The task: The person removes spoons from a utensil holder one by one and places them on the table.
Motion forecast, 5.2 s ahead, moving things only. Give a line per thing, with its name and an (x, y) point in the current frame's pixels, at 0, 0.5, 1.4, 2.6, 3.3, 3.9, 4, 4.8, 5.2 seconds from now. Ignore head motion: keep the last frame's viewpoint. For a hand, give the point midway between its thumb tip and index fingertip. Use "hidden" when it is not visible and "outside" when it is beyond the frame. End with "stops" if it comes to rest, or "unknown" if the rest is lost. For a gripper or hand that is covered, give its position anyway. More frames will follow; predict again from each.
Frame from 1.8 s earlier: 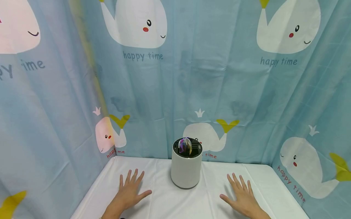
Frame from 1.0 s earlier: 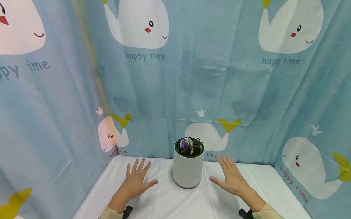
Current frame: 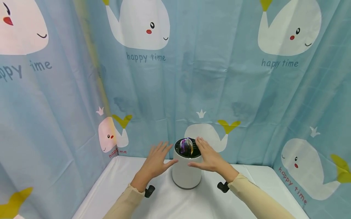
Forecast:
iridescent purple spoon with ornate handle: (183, 147) (183, 147) (185, 145) (178, 136) (170, 147) (167, 166) (167, 168) (171, 177) (170, 181)
left hand: (171, 154) (178, 152) (179, 151) (165, 131) (157, 139) (155, 155) (156, 157) (159, 165) (159, 169)

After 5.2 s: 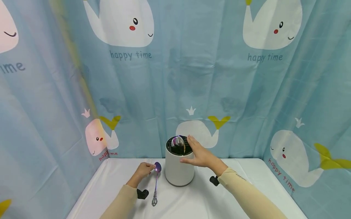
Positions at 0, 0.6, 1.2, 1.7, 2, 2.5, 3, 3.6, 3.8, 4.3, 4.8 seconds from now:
iridescent purple spoon with ornate handle: (156, 182) (155, 187) (151, 188) (152, 196) stops
left hand: (151, 169) (149, 173) (147, 176) (145, 174) (149, 164) (158, 152) (173, 150) (182, 152) (182, 152) (179, 153) (177, 152)

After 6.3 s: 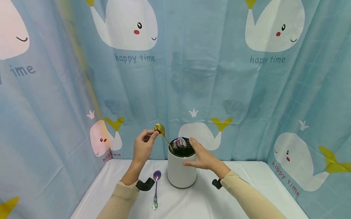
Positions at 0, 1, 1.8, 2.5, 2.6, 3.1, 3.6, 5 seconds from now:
gold spoon: (167, 141) (154, 150) (149, 177) (149, 184) (149, 185) (148, 189) stops
left hand: (154, 134) (142, 141) (142, 161) (142, 167) (142, 168) (143, 173) (143, 176) (162, 146)

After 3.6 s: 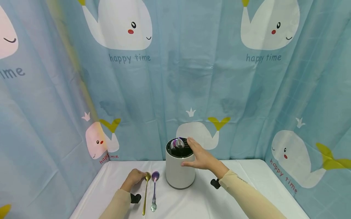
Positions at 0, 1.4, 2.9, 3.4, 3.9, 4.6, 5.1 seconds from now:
spoon with pink handle: hidden hidden (171, 142) (169, 144) (163, 142) (152, 148) (149, 163)
left hand: (140, 178) (159, 146) (165, 143) (161, 136) (149, 133) (140, 138) (140, 151)

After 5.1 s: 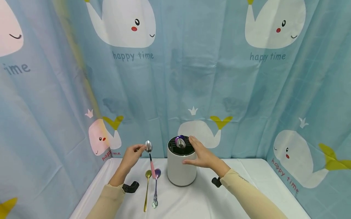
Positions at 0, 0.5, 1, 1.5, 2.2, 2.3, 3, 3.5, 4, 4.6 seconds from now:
spoon with pink handle: (151, 161) (144, 174) (141, 178) (141, 182) (140, 185) (140, 185) (139, 191) stops
left hand: (142, 149) (138, 160) (136, 166) (136, 169) (135, 175) (135, 175) (135, 170) (146, 155) (161, 149) (174, 147)

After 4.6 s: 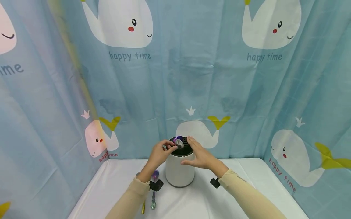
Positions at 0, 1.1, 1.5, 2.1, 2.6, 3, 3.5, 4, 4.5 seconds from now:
spoon with black handle: (179, 144) (179, 143) (178, 140) (172, 140) (161, 136) (156, 137) (144, 157) (135, 172) (130, 182)
left hand: (172, 148) (174, 150) (173, 145) (161, 138) (149, 135) (141, 134) (137, 146) (131, 158) (124, 165)

